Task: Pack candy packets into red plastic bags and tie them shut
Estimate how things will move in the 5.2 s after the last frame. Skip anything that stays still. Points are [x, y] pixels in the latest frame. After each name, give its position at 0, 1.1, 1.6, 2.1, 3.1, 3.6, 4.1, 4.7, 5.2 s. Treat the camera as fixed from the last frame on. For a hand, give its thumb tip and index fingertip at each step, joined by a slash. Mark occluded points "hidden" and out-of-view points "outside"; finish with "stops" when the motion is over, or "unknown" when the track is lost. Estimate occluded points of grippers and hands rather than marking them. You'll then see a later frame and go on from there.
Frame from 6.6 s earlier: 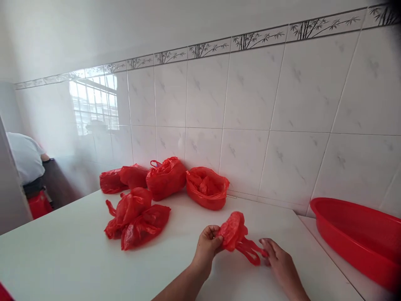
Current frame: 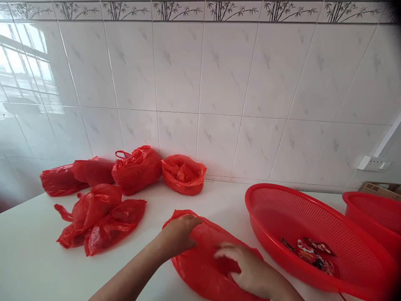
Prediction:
red plastic bag: [210, 259] [243, 269] [241, 264] [248, 267] [250, 270] [249, 266] [249, 265] [251, 271] [252, 273]
bunch of red printed candy packets: [313, 254] hidden hidden [296, 248] [228, 261] stops
small dark candy packet: hidden hidden hidden hidden hidden [286, 241] [286, 232] [252, 281] [252, 281]
left hand: [191, 240]/[205, 226] [200, 231]/[199, 218] [199, 235]/[198, 224] [190, 226]/[201, 219] stops

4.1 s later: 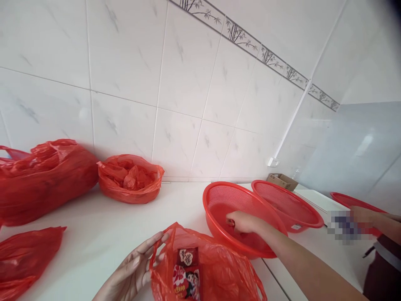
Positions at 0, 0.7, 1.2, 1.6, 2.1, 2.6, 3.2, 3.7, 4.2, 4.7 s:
red plastic bag: [207, 269] [208, 275] [209, 276] [208, 282] [207, 281] [183, 255] [155, 257] [157, 280] [169, 270] [168, 269]
small dark candy packet: [231, 222] [208, 282] [208, 282] [208, 282] [208, 282] hidden hidden hidden hidden hidden
left hand: [141, 253]/[159, 235] [141, 253]/[159, 235] [141, 253]/[160, 234] [142, 255]/[161, 234] [145, 252]/[161, 234] [145, 213]/[145, 182] [106, 221]/[111, 201] [159, 239]/[175, 234] [165, 231]/[172, 238] [160, 232]/[163, 238]
right hand: [240, 233]/[235, 227] [224, 221]/[220, 214] [232, 229]/[238, 230] [223, 245]/[216, 242] [254, 281]/[258, 265] [246, 212]/[244, 226] [210, 185]/[210, 200] [160, 255]/[150, 232] [181, 204]/[167, 221] [180, 209]/[176, 228]

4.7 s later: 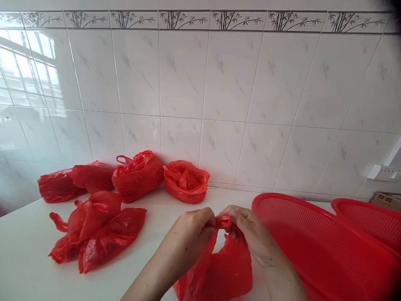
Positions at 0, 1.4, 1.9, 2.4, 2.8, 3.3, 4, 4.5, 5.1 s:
red plastic bag: [216, 268] [224, 251] [219, 249] [173, 221] [141, 201] stops
red plastic bag: hidden hidden hidden hidden hidden hidden [182, 177] [185, 176] [196, 159]
right hand: [227, 210]/[223, 228] [228, 226]/[224, 223] [227, 222]/[225, 223] [226, 222]/[225, 221] [227, 220]/[225, 220] [229, 223]/[226, 222] [227, 222]/[224, 224] stops

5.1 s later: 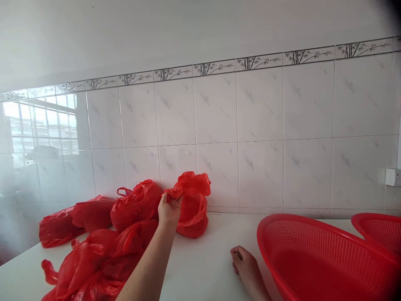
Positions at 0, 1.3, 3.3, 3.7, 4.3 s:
red plastic bag: [191, 185] [217, 260] [204, 269] [223, 265] [210, 261]
left hand: [169, 189]/[172, 187] [183, 255]/[180, 256] unknown
right hand: [233, 254]/[231, 258] [242, 264]/[243, 265] [221, 263]/[219, 270] [231, 267]/[233, 267] [227, 264]/[229, 245]

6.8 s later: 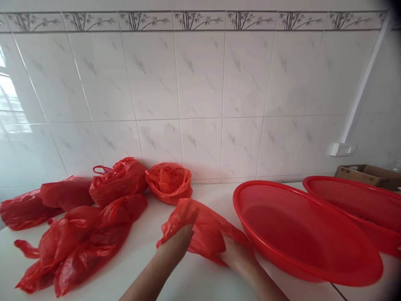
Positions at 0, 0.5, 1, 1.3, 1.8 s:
red plastic bag: [204, 231] [207, 255] [211, 252] [207, 240] [212, 247]
left hand: [200, 233]/[201, 222] [185, 259]/[190, 254] [189, 237]/[200, 222] [207, 254]/[210, 245] [210, 273]/[214, 272]

